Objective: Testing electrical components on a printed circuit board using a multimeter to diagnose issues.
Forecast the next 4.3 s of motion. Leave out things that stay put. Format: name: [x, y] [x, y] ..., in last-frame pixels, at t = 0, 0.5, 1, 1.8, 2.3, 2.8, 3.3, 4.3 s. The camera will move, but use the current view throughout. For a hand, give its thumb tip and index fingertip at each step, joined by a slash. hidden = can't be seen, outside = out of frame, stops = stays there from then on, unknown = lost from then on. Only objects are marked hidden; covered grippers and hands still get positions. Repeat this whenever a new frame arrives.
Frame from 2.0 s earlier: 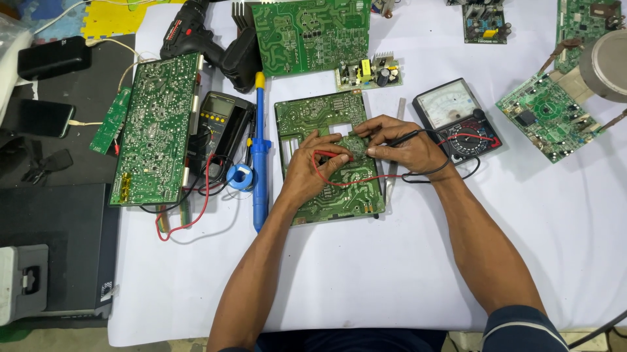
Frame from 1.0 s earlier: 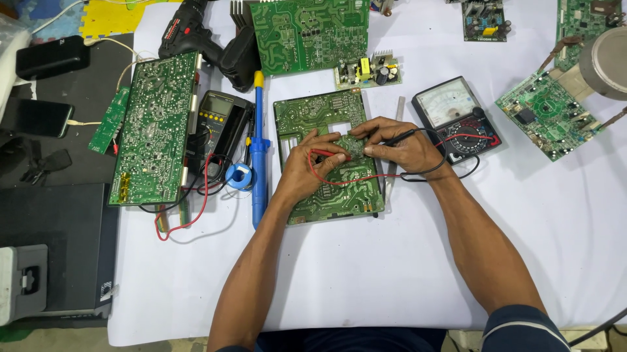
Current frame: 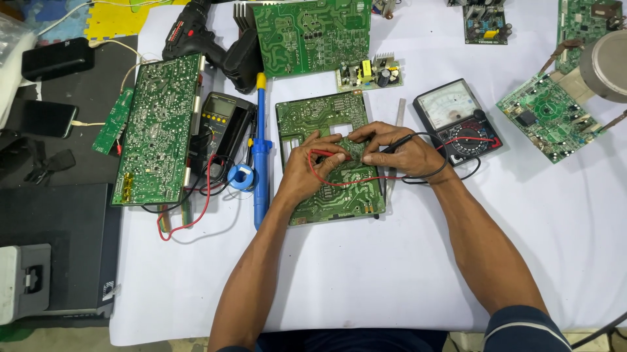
black multimeter probe: [394, 146] [395, 143] [396, 140] [397, 140] [401, 138] [403, 136] [406, 135] [404, 146]
left hand: [345, 157]/[345, 152] [344, 159]/[345, 155] [347, 154]/[348, 150] [347, 154]/[350, 147] [351, 162]/[352, 154] [351, 162]/[352, 154] [354, 163]/[357, 158] [354, 161]/[357, 154]
right hand: [363, 161]/[364, 161] [364, 156]/[364, 153] [367, 151]/[368, 144] [366, 149]/[367, 145] [368, 148]/[370, 145] [370, 148]/[374, 150] [372, 148]/[377, 151] [370, 159]/[372, 155]

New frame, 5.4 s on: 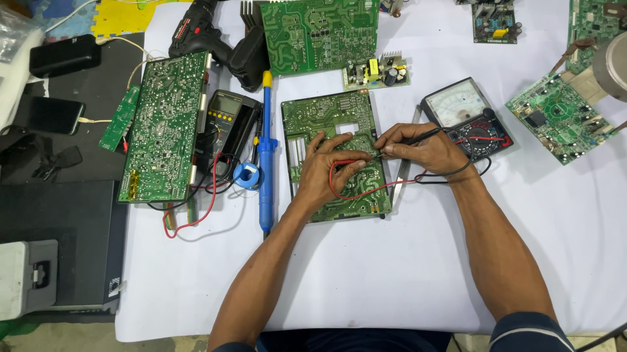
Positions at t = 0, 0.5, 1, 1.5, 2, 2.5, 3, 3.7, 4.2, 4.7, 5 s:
red multimeter probe: [350, 161] [343, 160] [342, 159] [336, 157] [336, 154] [335, 155] [334, 154] [325, 153] stops
black multimeter probe: [416, 139] [411, 141] [409, 140] [405, 143] [403, 141] [403, 141] [399, 143] [398, 142] [395, 146] stops
left hand: [366, 163]/[369, 158] [363, 165]/[365, 159] [362, 165]/[364, 158] [356, 162]/[358, 155] [356, 157]/[357, 151] [355, 158]/[358, 151] [352, 157]/[354, 152] stops
right hand: [383, 151]/[385, 154] [378, 155]/[381, 157] [375, 153]/[377, 158] [373, 157]/[374, 158] [370, 150]/[371, 151] [369, 148]/[370, 150] [367, 152]/[368, 151] [365, 149]/[365, 146] stops

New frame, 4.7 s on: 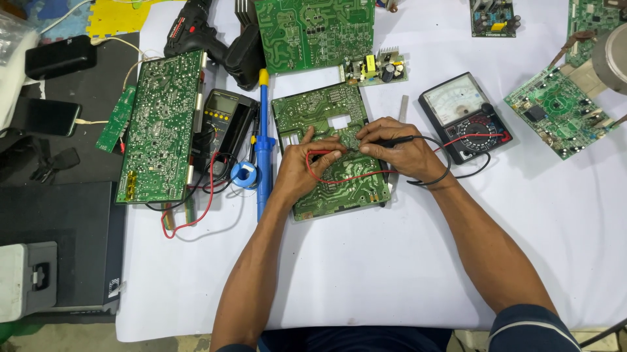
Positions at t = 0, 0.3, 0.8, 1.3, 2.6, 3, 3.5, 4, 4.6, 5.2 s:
red multimeter probe: [324, 152] [324, 151] [322, 151] [318, 143] [309, 163] [309, 162] [307, 162] [301, 164] stops
black multimeter probe: [393, 142] [392, 143] [391, 144] [391, 146] [366, 164] [365, 165] [362, 173] [361, 168] [361, 173] [365, 172]
left hand: [343, 155]/[346, 148] [344, 154]/[346, 148] [341, 153]/[344, 147] [337, 142]/[340, 138] [326, 160]/[328, 154] [326, 159]/[327, 154] [325, 160]/[326, 157] [319, 162]/[321, 159] [318, 165]/[321, 161] [318, 168]/[321, 164]
right hand: [359, 148]/[360, 146] [358, 150]/[359, 145] [357, 149]/[358, 147] [357, 148]/[358, 144] [341, 159]/[343, 157] [339, 160]/[343, 159] [342, 170]/[342, 163] [340, 163]/[336, 160] [338, 173]/[336, 169] [340, 174]/[338, 171]

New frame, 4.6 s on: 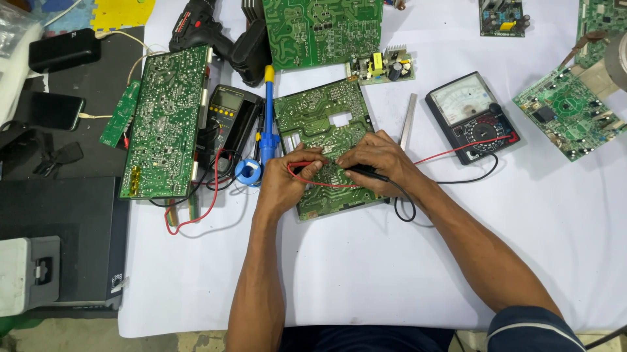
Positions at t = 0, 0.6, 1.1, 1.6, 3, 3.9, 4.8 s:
red multimeter probe: [305, 163] [305, 166] [307, 163] [300, 165] [301, 165] hidden [342, 201]
long metal tweezers: [404, 145] [404, 145] [404, 145] [404, 145] [404, 145] [435, 113] [390, 178]
left hand: [323, 163]/[326, 159] [323, 166]/[326, 162] [320, 164]/[325, 160] [318, 166]/[321, 160] [318, 164]/[322, 159] [356, 176]/[343, 135] [307, 157]/[296, 137]
right hand: [343, 171]/[340, 167] [345, 173]/[343, 169] [343, 170]/[341, 168] [344, 166]/[345, 164] [343, 178]/[340, 177] [424, 114]/[433, 107] [343, 169]/[350, 161]

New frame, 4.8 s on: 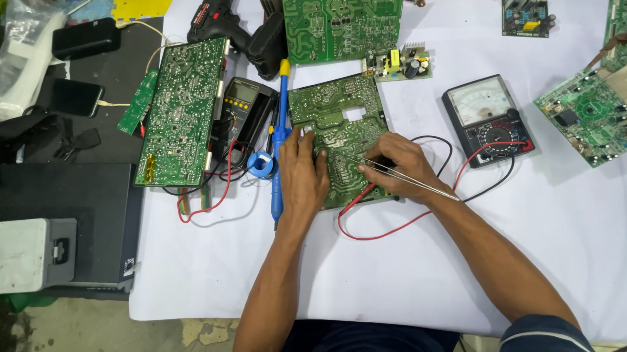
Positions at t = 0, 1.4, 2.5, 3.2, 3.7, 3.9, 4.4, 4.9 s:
green circuit board with rectangular cutouts: [344, 141] [344, 141] [344, 141] [344, 141] [344, 141] [344, 141] [340, 140] [341, 115]
long metal tweezers: [407, 178] [409, 181] [401, 182] [405, 195] [417, 180] [416, 186] [422, 196] [414, 191]
left hand: [321, 153]/[311, 133] [324, 158]/[319, 137] [322, 158]/[324, 139] [322, 158]/[324, 139] [333, 161]/[304, 134] [323, 159]/[290, 133] [314, 145]/[315, 140] [310, 135]/[311, 126]
right hand: [358, 167]/[365, 159] [348, 170]/[347, 166] [343, 172]/[342, 167] [352, 164]/[352, 162] [356, 161]/[358, 161] [355, 161]/[358, 161] [368, 156]/[371, 153] [359, 161]/[356, 157]

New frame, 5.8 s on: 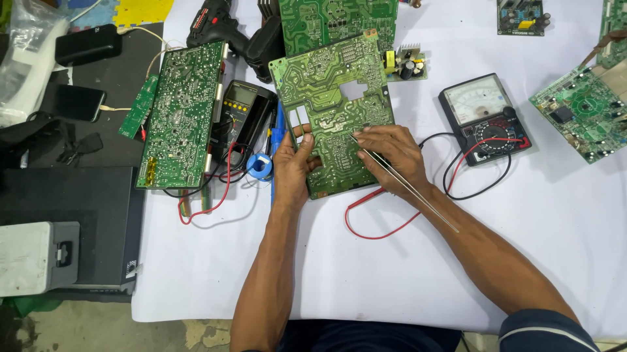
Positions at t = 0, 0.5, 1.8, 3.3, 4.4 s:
long metal tweezers: [408, 186] [410, 177] [407, 187] [402, 171] [405, 177]
right hand: [357, 151]/[355, 144] [353, 152]/[347, 147] [355, 149]/[353, 144] [371, 131]/[372, 127] [366, 136]/[365, 130]

